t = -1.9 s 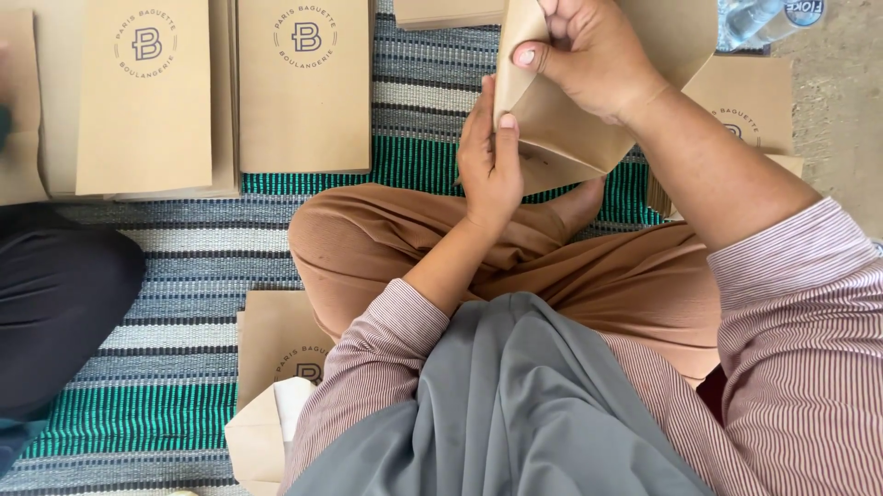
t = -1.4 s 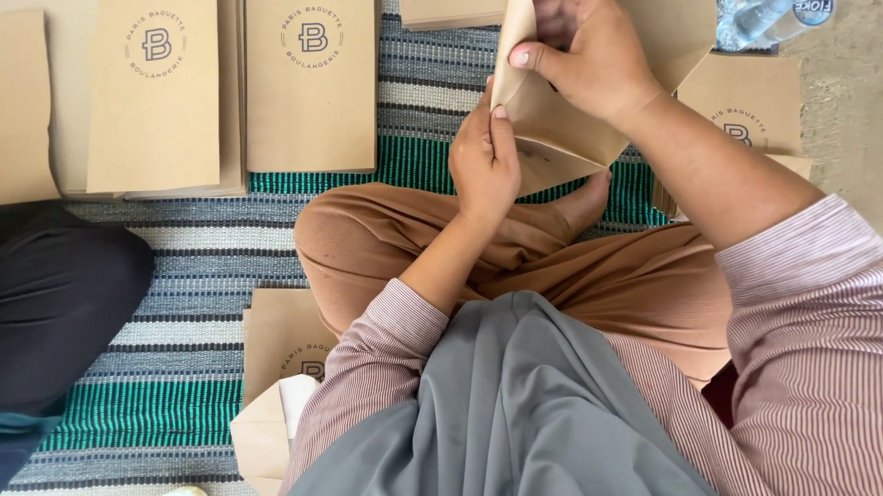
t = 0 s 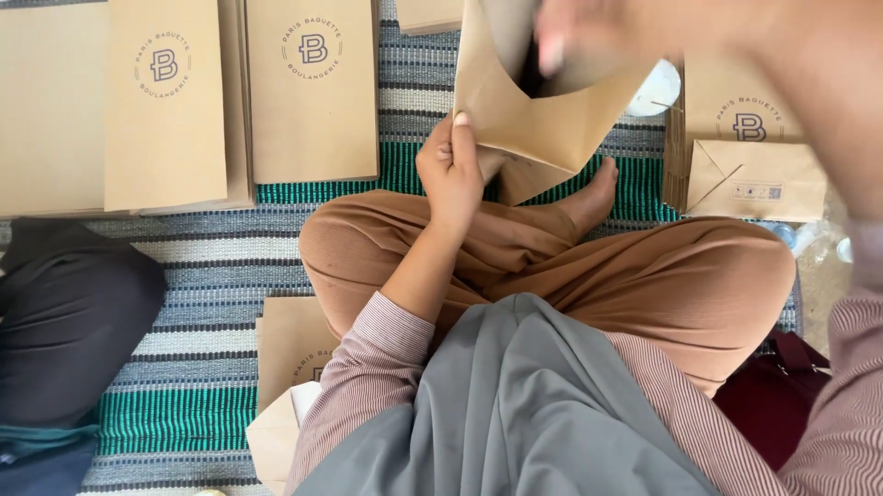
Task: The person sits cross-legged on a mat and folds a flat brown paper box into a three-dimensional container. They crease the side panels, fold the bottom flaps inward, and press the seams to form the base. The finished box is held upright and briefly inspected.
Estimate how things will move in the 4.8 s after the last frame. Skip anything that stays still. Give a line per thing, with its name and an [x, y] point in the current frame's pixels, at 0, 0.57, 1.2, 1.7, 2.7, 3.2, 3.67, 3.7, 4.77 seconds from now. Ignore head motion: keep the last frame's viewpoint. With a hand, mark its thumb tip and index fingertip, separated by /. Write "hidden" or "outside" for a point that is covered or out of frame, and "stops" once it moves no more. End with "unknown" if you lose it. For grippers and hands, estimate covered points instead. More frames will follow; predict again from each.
brown paper bag with logo: [541, 90] [551, 83] [551, 82] [549, 86] [550, 87] [548, 71] [547, 55] [544, 60] [558, 78]
left hand: [458, 129]/[466, 117] [502, 138]/[508, 127] [496, 142]/[500, 131] [491, 148]/[493, 126] [507, 140]/[496, 144] [587, 219]/[558, 145] [433, 89]/[451, 88] [417, 80]/[437, 74] [589, 199]/[516, 142]
right hand: [539, 101]/[552, 74] [527, 140]/[537, 126] [527, 156]/[538, 138] [540, 154]/[539, 143] [538, 158]/[563, 145] unknown

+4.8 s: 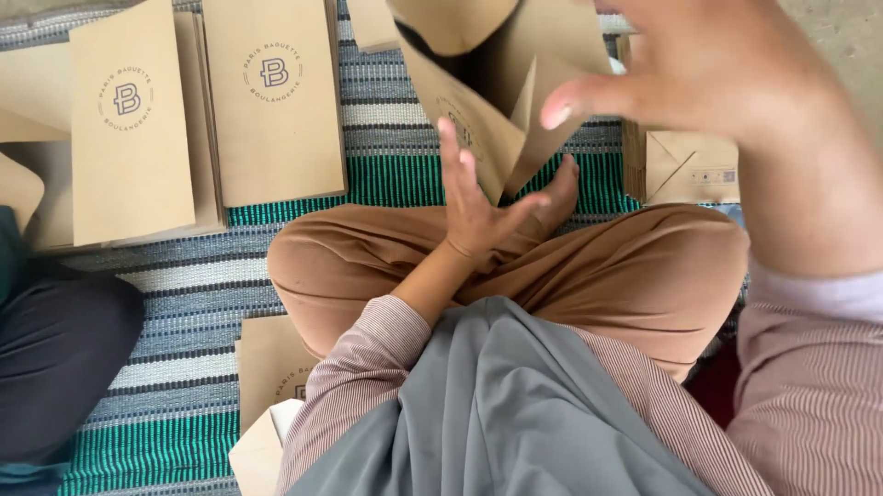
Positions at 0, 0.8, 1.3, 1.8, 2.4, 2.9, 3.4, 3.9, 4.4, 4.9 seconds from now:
brown paper bag with logo: [497, 83] [494, 91] [485, 92] [489, 91] [485, 90] [508, 85] [490, 101] [502, 105] [484, 101] [496, 92]
left hand: [543, 196]/[461, 145] [451, 161]/[418, 173] [511, 164]/[446, 150] [528, 169]/[483, 158] [521, 171]/[473, 144] [518, 186]/[478, 173] [438, 179]/[433, 121] [438, 178]/[404, 149] [440, 144]/[399, 112] [455, 112]/[472, 99]
right hand: [550, 101]/[613, 46] [502, 131]/[456, 118] [436, 134]/[443, 151] [429, 113]/[453, 154] [506, 153]/[428, 132] [515, 141]/[496, 131] [525, 160]/[513, 158] [576, 177]/[548, 161] [541, 130]/[524, 81] [513, 147]/[510, 113]

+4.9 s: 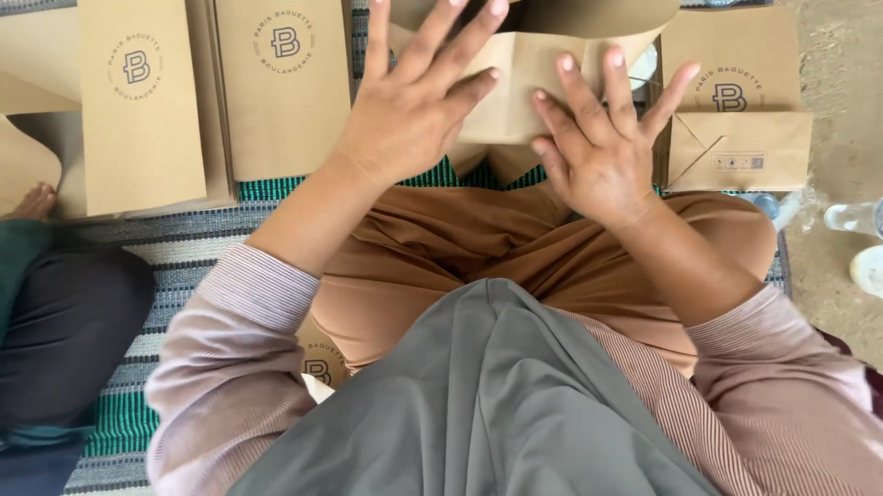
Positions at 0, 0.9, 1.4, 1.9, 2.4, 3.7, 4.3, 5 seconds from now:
brown paper bag with logo: [517, 72] [502, 77] [503, 68] [511, 64] [485, 65] [471, 29] [460, 27] [474, 35]
left hand: [473, 91]/[492, 78] [489, 145]/[485, 106] [512, 140]/[501, 114] [505, 133]/[499, 122] [448, 117]/[481, 110] [482, 95]/[473, 60] [474, 94]/[478, 69] [502, 115]/[497, 95]
right hand: [532, 131]/[531, 95] [528, 135]/[530, 116] [512, 123]/[514, 125] [502, 124]/[515, 128] [602, 74]/[589, 29] [531, 51]/[534, 37] [523, 45]/[528, 35] [577, 23]/[594, 15]

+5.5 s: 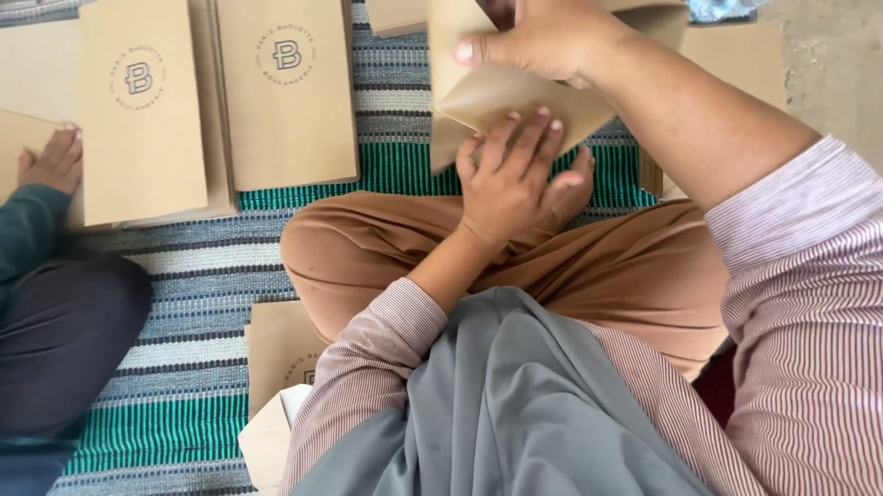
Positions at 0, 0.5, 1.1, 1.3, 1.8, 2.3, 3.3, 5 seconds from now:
brown paper bag with logo: [531, 76] [559, 85] [567, 96] [562, 100] [564, 111] [573, 115] [524, 84] [510, 89]
left hand: [583, 179]/[557, 126] [489, 127]/[435, 85] [485, 134]/[463, 95] [483, 137]/[465, 99] [492, 139]/[476, 100] [482, 136]/[487, 122] [430, 102]/[436, 92] [491, 136]/[443, 60]
right hand: [462, 59]/[468, 24] [483, 99]/[462, 79] [487, 107]/[467, 53] [503, 92]/[463, 31] [503, 83]/[466, 107] [505, 102]/[492, 113] [489, 166]/[489, 116] outside/[577, 11]

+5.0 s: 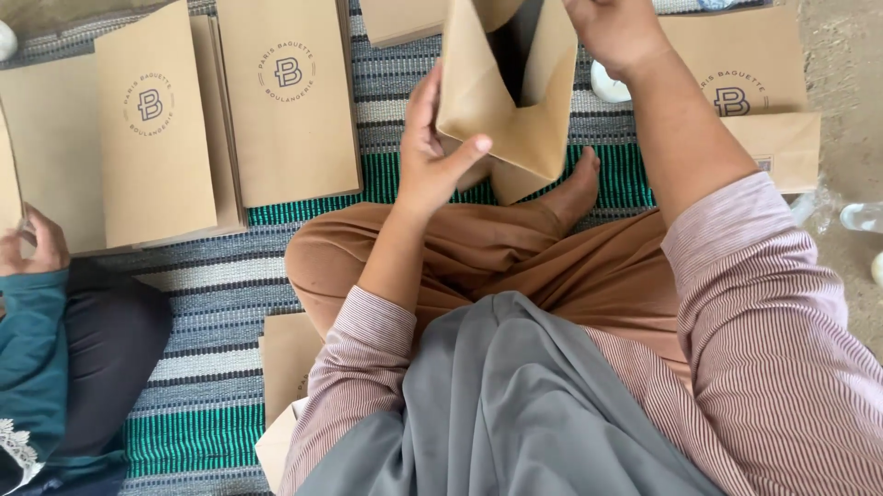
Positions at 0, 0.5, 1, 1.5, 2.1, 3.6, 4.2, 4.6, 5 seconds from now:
brown paper bag with logo: [508, 90] [532, 70] [544, 80] [549, 72] [538, 66] [497, 82] [512, 88] [479, 66] [487, 75]
left hand: [486, 141]/[433, 66] [475, 124]/[420, 90] [490, 152]/[467, 84] [517, 141]/[419, 87] [577, 155]/[558, 105] [394, 120]/[394, 70] [417, 76]/[417, 40] [386, 69]/[326, 39] [367, 56]/[359, 11]
right hand: outside/[577, 2] [673, 56]/[670, 31] [607, 99]/[649, 60] [583, 112]/[626, 72] [614, 129]/[618, 72] [615, 63]/[621, 42] [509, 204]/[558, 120] [587, 32]/outside [600, 5]/[601, 0]

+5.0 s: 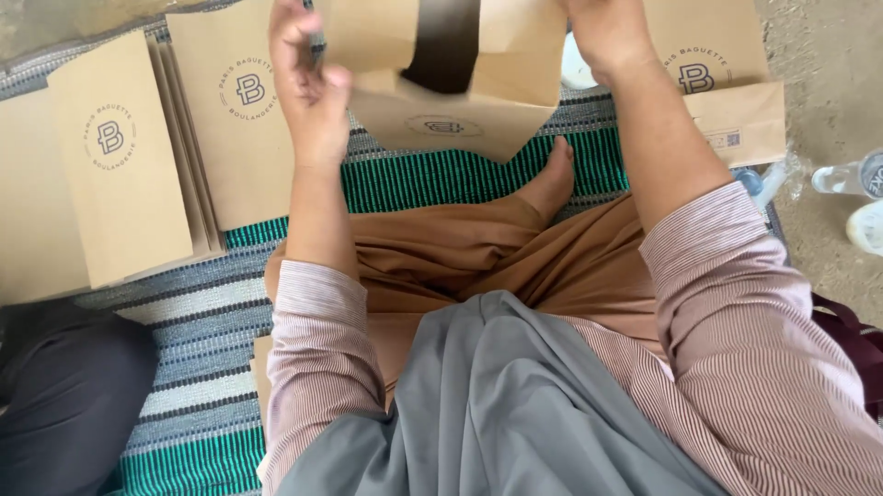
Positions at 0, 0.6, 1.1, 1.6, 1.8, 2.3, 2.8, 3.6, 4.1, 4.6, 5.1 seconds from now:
brown paper bag with logo: [448, 72] [461, 83] [467, 100] [470, 96] [471, 98] [470, 110] stops
left hand: [321, 64]/[309, 18] [399, 113]/[333, 39] [429, 163]/[413, 113] [430, 170]/[405, 96] [431, 177]/[409, 99] [431, 157]/[393, 102] [422, 153]/[406, 103] [416, 151]/[412, 111] [430, 156]/[416, 109] [423, 160]/[426, 120] [430, 168]/[431, 124]
right hand: outside [544, 57]/[542, 3] [532, 131]/[527, 86] [529, 142]/[531, 76] [532, 142]/[531, 75] [523, 129]/[531, 72] [530, 113]/[535, 69] [530, 133]/[520, 83] [526, 130]/[522, 88] [529, 130]/[515, 107] [530, 135]/[521, 93]

